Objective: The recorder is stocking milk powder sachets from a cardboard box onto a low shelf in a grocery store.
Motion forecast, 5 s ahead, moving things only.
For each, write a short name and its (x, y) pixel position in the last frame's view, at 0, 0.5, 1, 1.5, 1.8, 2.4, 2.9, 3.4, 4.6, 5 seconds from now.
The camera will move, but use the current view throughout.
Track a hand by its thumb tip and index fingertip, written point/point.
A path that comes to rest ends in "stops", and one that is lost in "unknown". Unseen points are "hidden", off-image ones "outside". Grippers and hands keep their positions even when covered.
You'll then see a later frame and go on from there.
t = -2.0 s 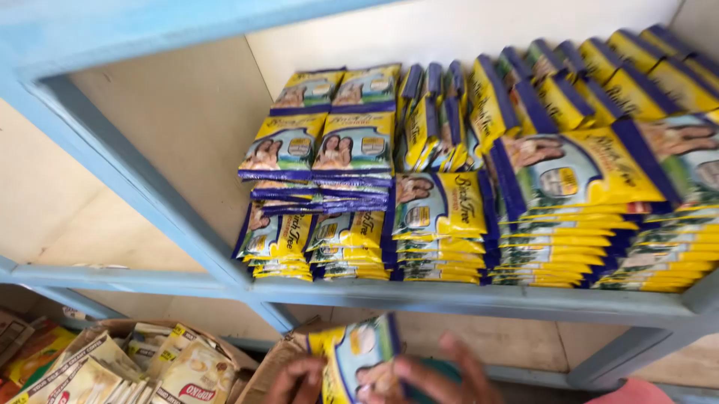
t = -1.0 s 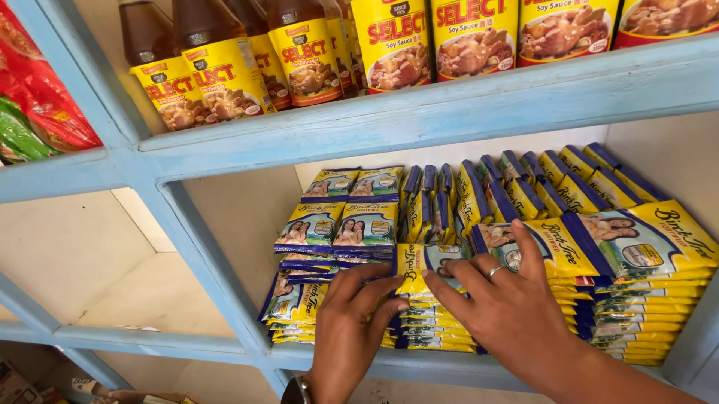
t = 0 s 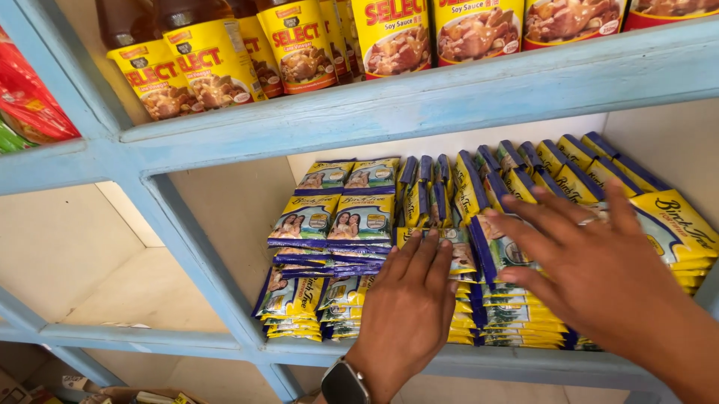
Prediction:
left hand: (449, 284)/(445, 244) (453, 301)/(450, 252) outside outside outside outside outside outside outside outside
right hand: (502, 280)/(495, 219) (545, 303)/(537, 236) outside outside outside outside outside outside outside outside

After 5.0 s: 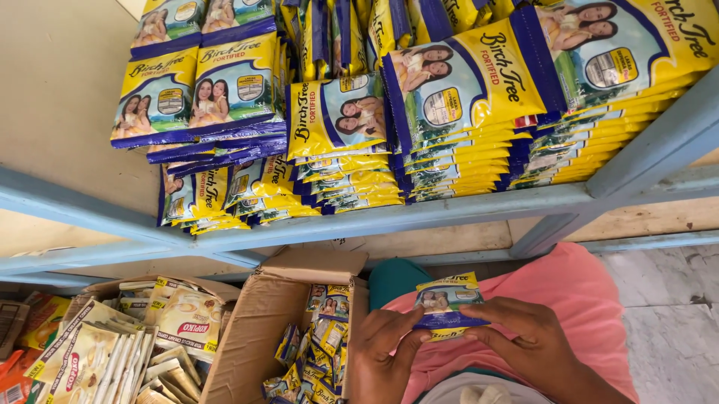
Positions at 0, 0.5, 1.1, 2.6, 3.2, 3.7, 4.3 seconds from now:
yellow Birch Tree milk sachet: (449, 305) (438, 302) (430, 338) (346, 95) (371, 108) stops
left hand: (430, 335)/(420, 309) (414, 325)/(408, 315) (403, 319)/(398, 318) (284, 95)/(283, 70) (402, 155)/(376, 72) (404, 170)/(374, 74) (358, 164)/(370, 92)
right hand: (473, 336)/(466, 308) (466, 320)/(465, 303) (440, 331)/(436, 297) (391, 150)/(323, 115) (479, 156)/(470, 58) (471, 158)/(456, 63) (465, 176)/(449, 82)

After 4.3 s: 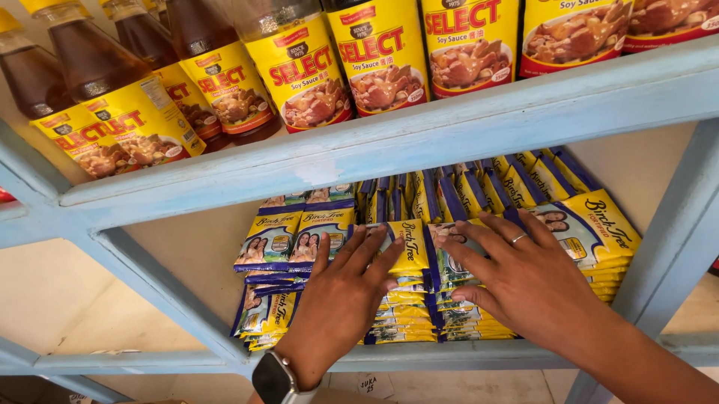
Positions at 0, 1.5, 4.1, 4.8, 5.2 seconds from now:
Birch Tree twin sachet strip: hidden hidden (488, 334) (447, 152) (453, 154)
left hand: (387, 278)/(398, 238) outside unknown
right hand: (456, 295)/(442, 237) outside (598, 357)/(582, 316) (502, 84)/(510, 69) (484, 99)/(490, 84)

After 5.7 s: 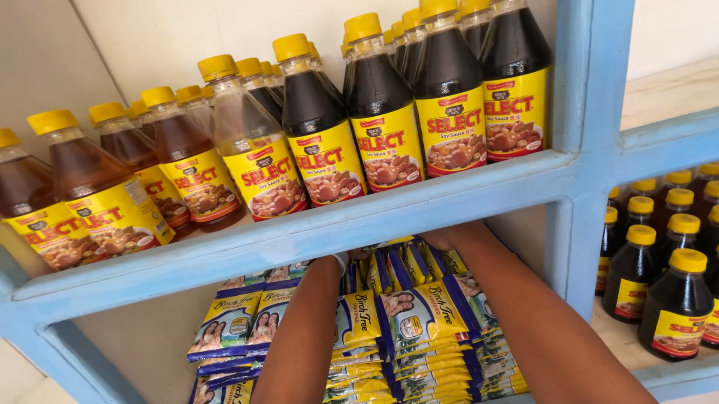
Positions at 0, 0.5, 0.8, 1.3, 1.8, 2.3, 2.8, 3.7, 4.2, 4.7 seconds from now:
Birch Tree twin sachet strip: (393, 241) (398, 240) (402, 239) (440, 243) stops
left hand: (383, 226)/(374, 206) (397, 233)/(395, 219) (383, 239)/(387, 222) unknown

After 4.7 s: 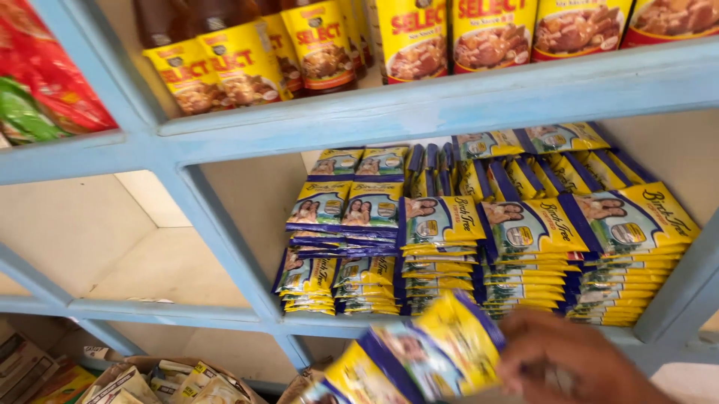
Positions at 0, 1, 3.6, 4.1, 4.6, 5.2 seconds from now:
Birch Tree twin sachet strip: (404, 359) (386, 195) (372, 176) stops
left hand: outside/(336, 374) (376, 233)/(365, 206) unknown
right hand: (511, 372)/(507, 356) (362, 170)/(370, 152) outside outside outside outside

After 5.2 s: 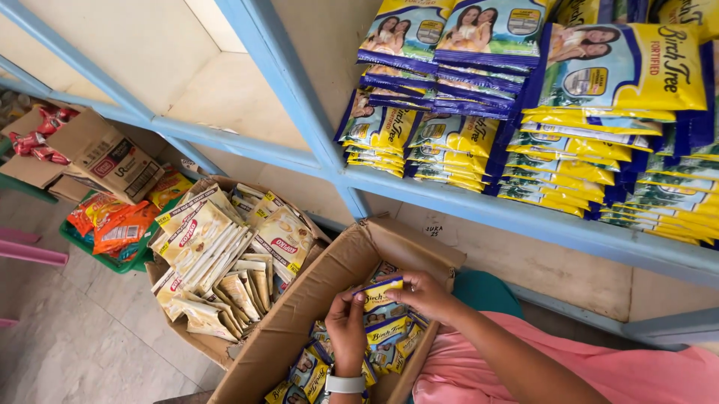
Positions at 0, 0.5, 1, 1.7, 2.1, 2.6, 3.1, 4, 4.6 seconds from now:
Birch Tree twin sachet strip: (384, 314) (379, 310) (385, 156) (428, 17) (428, 15) (432, 15) outside outside hidden
left hand: (364, 296)/(366, 292) (345, 290)/(347, 286) (347, 234)/(330, 214) (374, 35)/(384, 16) (377, 31)/(386, 14) (379, 29)/(383, 9) (389, 42)/outside unknown
right hand: (388, 296)/(380, 283) (399, 312)/(391, 306) (422, 141)/(406, 105) outside outside outside outside (387, 312)/(378, 303) (387, 323)/(382, 303)

